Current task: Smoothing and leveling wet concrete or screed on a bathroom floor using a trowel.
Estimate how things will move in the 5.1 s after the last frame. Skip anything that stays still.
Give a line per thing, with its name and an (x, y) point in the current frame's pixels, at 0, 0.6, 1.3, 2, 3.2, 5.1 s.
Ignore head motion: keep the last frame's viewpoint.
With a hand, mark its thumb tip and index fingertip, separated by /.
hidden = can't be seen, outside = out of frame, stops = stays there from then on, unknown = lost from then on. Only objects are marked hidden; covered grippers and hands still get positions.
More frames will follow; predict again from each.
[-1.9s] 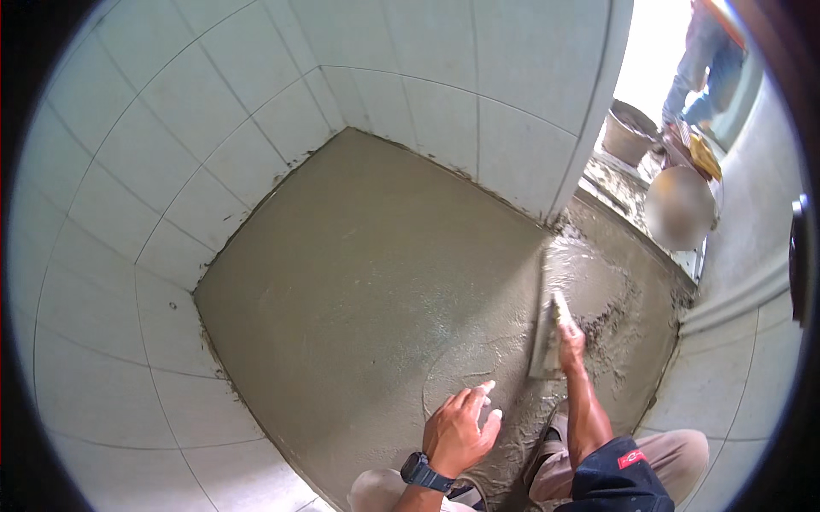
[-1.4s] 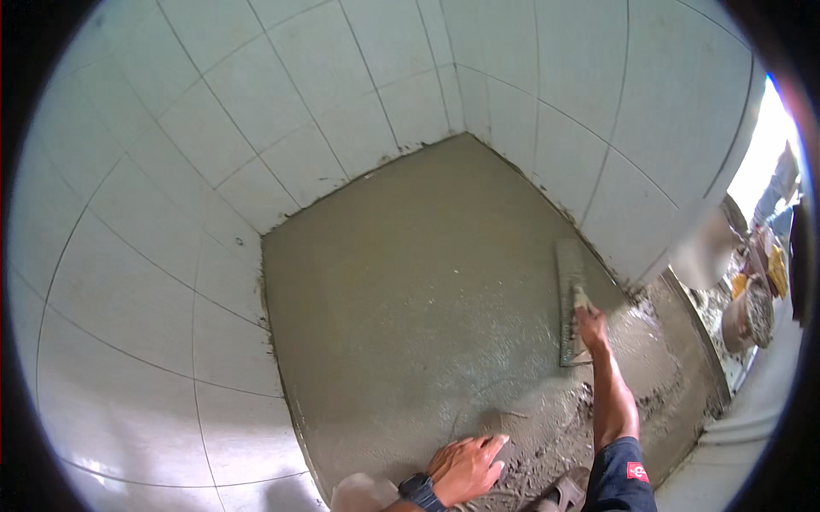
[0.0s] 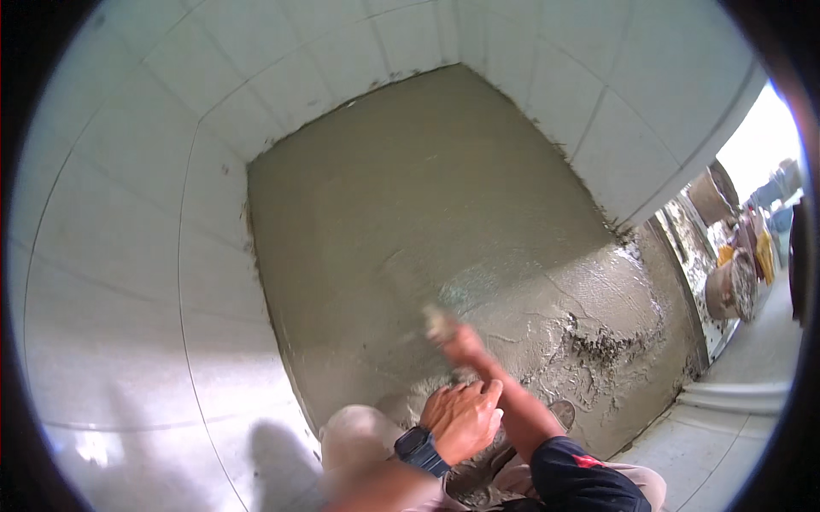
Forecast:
long rectangular trowel with wooden handle: (423, 311) (365, 342) (489, 290) (355, 395) (410, 355) (583, 273)
left hand: (495, 414)/(493, 388) (534, 404)/(529, 374) (517, 427)/(520, 399) (488, 413)/(484, 383) (412, 331)/(400, 306) (367, 365)/(359, 357)
right hand: (435, 335)/(433, 319) (389, 379)/(391, 363) (501, 302)/(498, 296) (363, 409)/(356, 396) (416, 372)/(414, 352) (592, 276)/(592, 291)

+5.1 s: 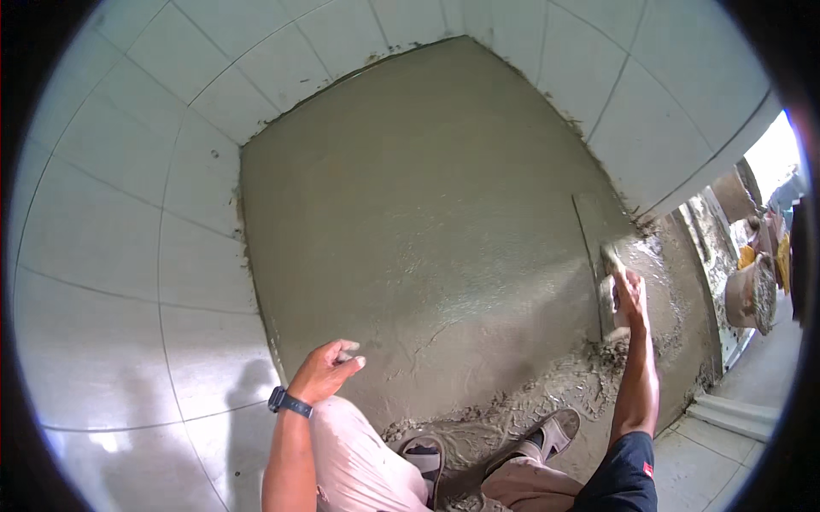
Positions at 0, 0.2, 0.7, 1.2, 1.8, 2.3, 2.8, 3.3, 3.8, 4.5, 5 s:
long rectangular trowel with wooden handle: (601, 266) (531, 236) (379, 349) (445, 328) (355, 360) (556, 278) (610, 298) (560, 269) (529, 269) (544, 210) (343, 281)
left hand: (356, 363)/(350, 353) (341, 347)/(333, 340) (293, 331)/(284, 327) (295, 340)/(288, 336) (290, 335)/(282, 328) (309, 321)/(305, 314) (323, 306)/(320, 304) (358, 320)/(348, 307) (346, 329)/(339, 326) (373, 357)/(362, 352) (375, 341)/(368, 335)
right hand: (610, 271)/(610, 287) (547, 229)/(549, 240) (390, 356)/(401, 345) (461, 347)/(475, 327) (365, 382)/(367, 366) (556, 298)/(564, 294) (611, 312)/(608, 311) (567, 284)/(570, 270) (546, 278)/(549, 276) (553, 196)/(548, 211) (347, 287)/(360, 276)

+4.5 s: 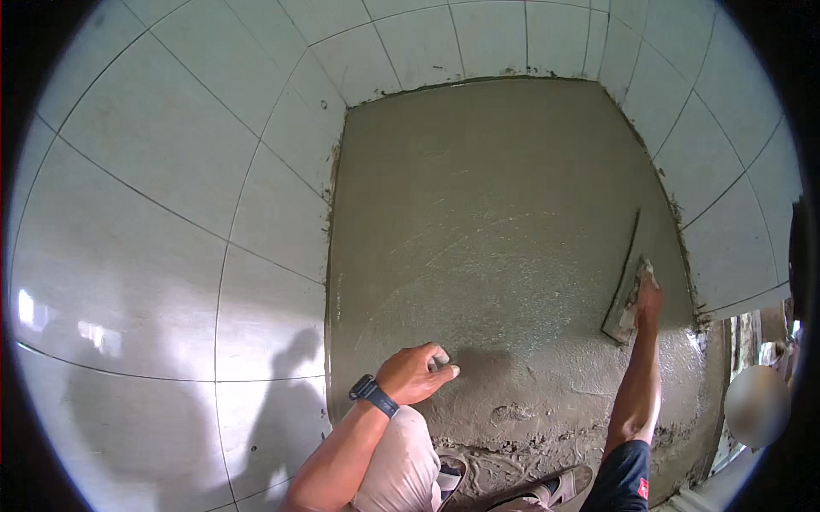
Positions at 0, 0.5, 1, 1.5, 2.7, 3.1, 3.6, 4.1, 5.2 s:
long rectangular trowel with wooden handle: (633, 276) (432, 279) (449, 401) (652, 398) (652, 281) (615, 238) (638, 241) (606, 230) (670, 269)
left hand: (454, 370)/(439, 361) (466, 357)/(458, 347) (466, 349)/(459, 341) (489, 356)/(484, 349) (495, 349)/(490, 324) (496, 418)/(492, 377) (496, 420)/(499, 379) (499, 420)/(504, 376) (469, 388)/(473, 358)
right hand: (646, 267)/(636, 278) (437, 287)/(449, 279) (436, 411)/(444, 404) (656, 407)/(645, 412) (661, 286)/(667, 294) (628, 231)/(630, 240) (643, 245)/(647, 249) (608, 244)/(611, 245) (675, 278)/(671, 273)

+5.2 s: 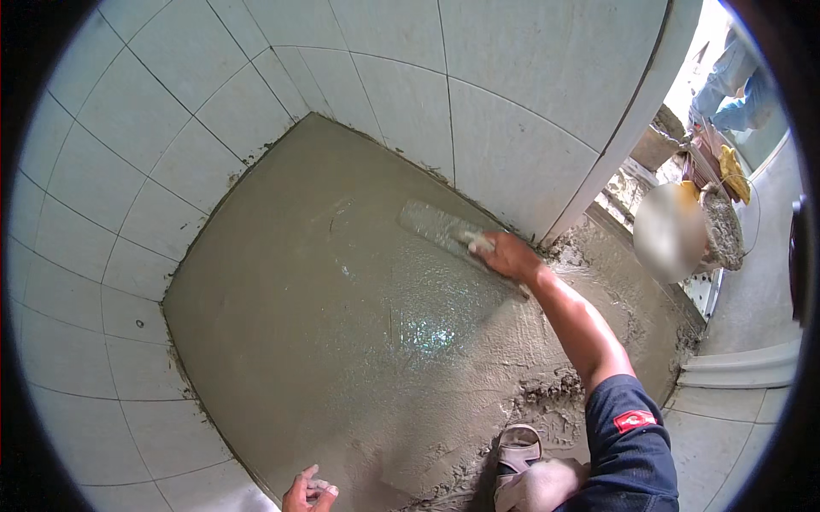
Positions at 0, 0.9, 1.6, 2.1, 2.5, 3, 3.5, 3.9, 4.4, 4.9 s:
long rectangular trowel with wooden handle: (464, 241) (483, 307) (413, 346) (377, 293) (335, 270) (468, 259) (565, 340) (545, 346) (503, 327) (626, 400)
left hand: (330, 493)/(318, 470) (355, 484)/(342, 457) (349, 494)/(329, 469) outside/(316, 491) outside/(323, 502) (336, 496)/(318, 471) (351, 472)/(336, 448) (432, 466)/(420, 437) (416, 461)/(404, 432) (436, 466)/(431, 440)
right hand: (472, 249)/(474, 239) (497, 316)/(488, 304) (431, 362)/(420, 343) (390, 307)/(383, 291) (337, 283)/(339, 272) (471, 270)/(481, 255) (575, 360)/(577, 347) (558, 356)/(555, 349) (513, 351)/(518, 344) (626, 416)/(631, 408)

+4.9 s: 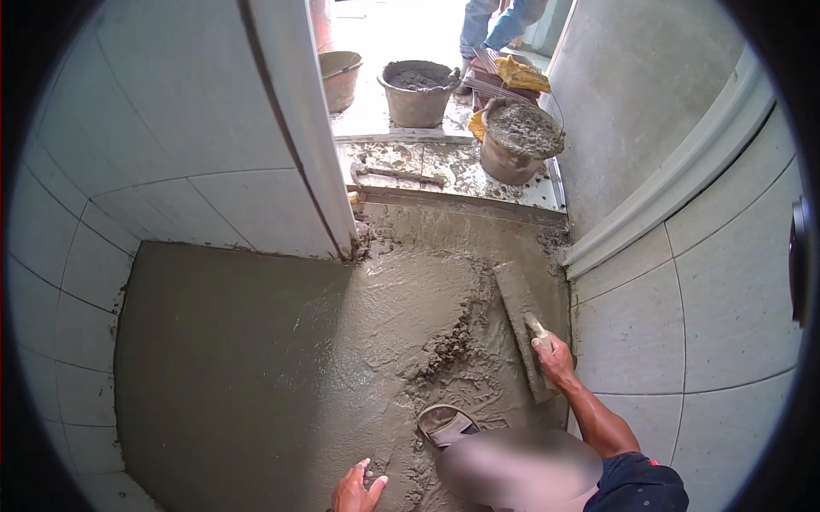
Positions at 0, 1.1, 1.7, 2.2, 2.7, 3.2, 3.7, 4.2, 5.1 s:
long rectangular trowel with wooden handle: (527, 329) (583, 315) (600, 230) (514, 16) outside outside outside (186, 26) outside
left hand: (386, 482)/(368, 463) outside/(370, 452) unknown
right hand: (536, 342)/(539, 331) (589, 331)/(587, 332) (599, 216)/(601, 236) (541, 11)/(548, 33) outside outside outside (198, 15)/(201, 18) outside

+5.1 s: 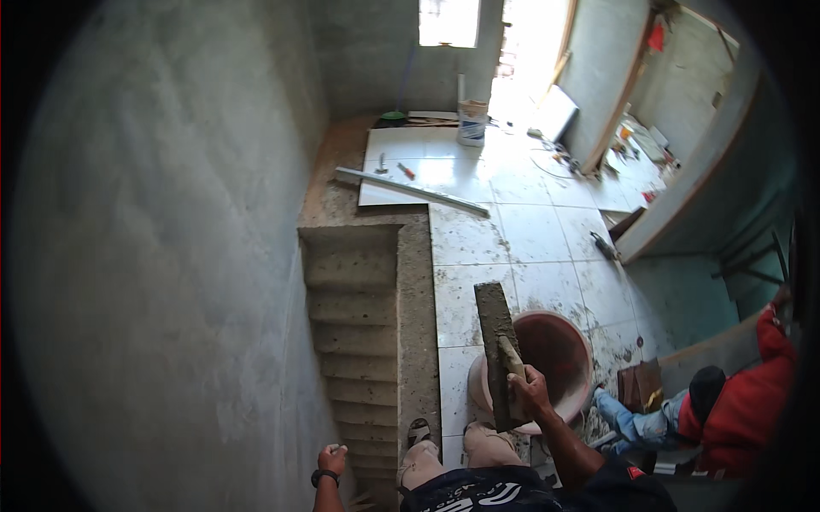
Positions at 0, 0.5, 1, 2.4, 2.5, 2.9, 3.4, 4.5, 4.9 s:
long rectangular trowel with wooden handle: (502, 353) (562, 415) (564, 485) outside outside (548, 490) (543, 502) (570, 422) (572, 404)
left hand: (345, 448)/(339, 448) (397, 387)/(389, 377) (458, 421)/(456, 407) (468, 405)/(463, 393) (463, 406)/(459, 394) (453, 400)/(450, 391) (464, 393)/(465, 383) (449, 402)/(447, 389) (443, 405)/(442, 395)
right hand: (510, 376)/(512, 377) (551, 438)/(555, 440) (552, 495)/(550, 501) outside outside (543, 497)/(546, 504) (536, 507)/outside (568, 438)/(571, 438) (571, 420)/(574, 419)

